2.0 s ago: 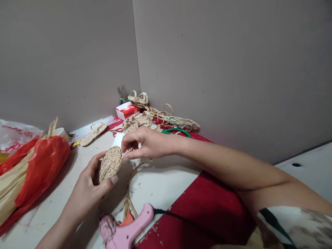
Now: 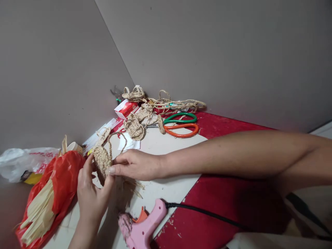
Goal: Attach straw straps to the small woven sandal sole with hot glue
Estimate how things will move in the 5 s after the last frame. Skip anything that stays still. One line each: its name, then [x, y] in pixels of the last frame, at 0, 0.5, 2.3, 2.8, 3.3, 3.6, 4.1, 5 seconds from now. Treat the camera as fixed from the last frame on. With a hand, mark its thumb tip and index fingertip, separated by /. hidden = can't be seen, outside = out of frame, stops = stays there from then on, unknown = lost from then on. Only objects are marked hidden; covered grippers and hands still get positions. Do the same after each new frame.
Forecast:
woven straw sandal sole with braided tail: [103, 163] [94, 172] [83, 169] [83, 190] [85, 193] [91, 182] [80, 174] [90, 168]
pink hot glue gun: [142, 228] [142, 228] [120, 137] [118, 152] [116, 157] [119, 152] [123, 138] [123, 159]
left hand: [111, 172]/[95, 153] [84, 167]/[98, 155] [96, 210]/[99, 201] [44, 194]/[63, 163] [64, 186]/[79, 164] [78, 182]/[86, 163] [99, 168]/[88, 161] [93, 167]/[89, 164]
right hand: [109, 177]/[124, 178] [145, 222]/[144, 203] [105, 172]/[115, 161] [109, 186]/[115, 179] [111, 196]/[118, 184] [113, 184]/[120, 176] [120, 157]/[120, 153] [124, 174]/[133, 171]

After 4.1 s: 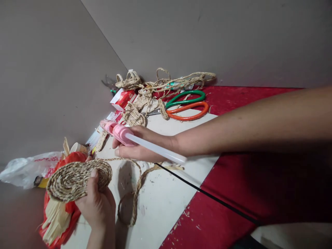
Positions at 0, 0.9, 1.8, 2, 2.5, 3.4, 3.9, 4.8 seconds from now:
woven straw sandal sole with braided tail: [79, 180] [92, 170] [104, 195] stops
pink hot glue gun: [120, 133] [123, 156] [136, 188] [135, 185] [136, 184] [137, 186] [139, 190] [142, 197]
left hand: [99, 170]/[85, 165] [95, 168]/[90, 165] [105, 193]/[103, 183] [108, 192]/[105, 186] [108, 193]/[106, 190] [105, 191]/[103, 188] [106, 191]/[104, 187] [106, 191]/[105, 185]
right hand: [117, 155]/[117, 150] [126, 173]/[136, 168] [127, 210]/[142, 191] [127, 204]/[142, 189] [127, 203]/[141, 188] [129, 204]/[141, 189] [133, 208]/[144, 192] [136, 214]/[148, 196]

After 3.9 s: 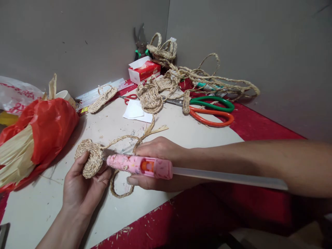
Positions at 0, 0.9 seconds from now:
pink hot glue gun: [140, 166] [139, 174]
right hand: [130, 181]/[149, 170] [129, 188]/[150, 175]

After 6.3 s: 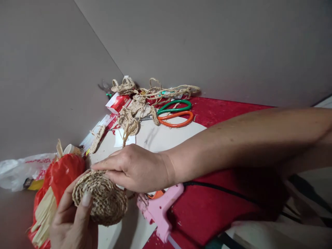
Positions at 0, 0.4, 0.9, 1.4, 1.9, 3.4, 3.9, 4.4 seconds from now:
woven straw sandal sole with braided tail: [100, 198] [102, 202] [102, 204] [100, 201] [109, 198] [84, 191] [90, 193] [113, 241]
pink hot glue gun: [160, 209] [160, 209] [160, 209] [160, 209] [160, 209] [149, 205] [130, 152] [129, 205]
left hand: [86, 191]/[84, 179] [97, 189]/[82, 175] [97, 195]/[82, 181] [91, 188]/[82, 180] [100, 185]/[97, 175] [76, 181]/[72, 178] [82, 183]/[78, 177] [103, 221]/[102, 207]
right hand: [107, 173]/[89, 170] [108, 177]/[90, 178] [108, 178]/[93, 181] [111, 184]/[92, 175] [114, 181]/[97, 175] [175, 207]/[162, 199] [128, 174]/[116, 169] [127, 229]/[142, 208]

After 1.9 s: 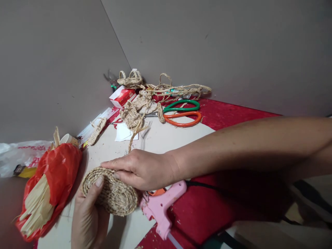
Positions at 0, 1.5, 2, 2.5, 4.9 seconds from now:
woven straw sandal sole with braided tail: [110, 191] [82, 182] [88, 185] [110, 234] [112, 230]
pink hot glue gun: [161, 205] [151, 201] [141, 145] [132, 200] [129, 200]
left hand: [102, 177]/[98, 166] [74, 171]/[70, 167] [81, 173]/[77, 167] [100, 213]/[99, 199] [99, 211]/[97, 200]
right hand: [117, 174]/[98, 166] [177, 204]/[164, 195] [137, 166]/[122, 161] [130, 223]/[146, 203] [129, 227]/[149, 205]

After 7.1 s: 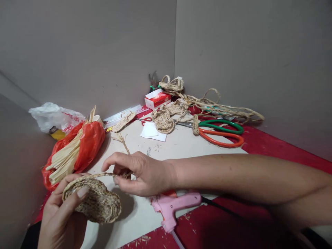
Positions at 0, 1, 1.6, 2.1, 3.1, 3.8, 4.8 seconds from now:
woven straw sandal sole with braided tail: [93, 199] [99, 200] [102, 199] [96, 182] [96, 168] hidden [107, 169]
scissors with green and orange handles: [207, 129] [207, 129] [207, 129] [207, 129] [207, 129] [207, 129] [192, 162]
left hand: [89, 187]/[84, 179] [91, 186]/[87, 178] [94, 181]/[91, 176] unknown
right hand: [119, 181]/[103, 174] [121, 188]/[107, 184] [122, 194]/[116, 194] [117, 177]/[103, 164] [116, 156]/[112, 146] [219, 133]/[215, 129] [197, 186]/[196, 165]

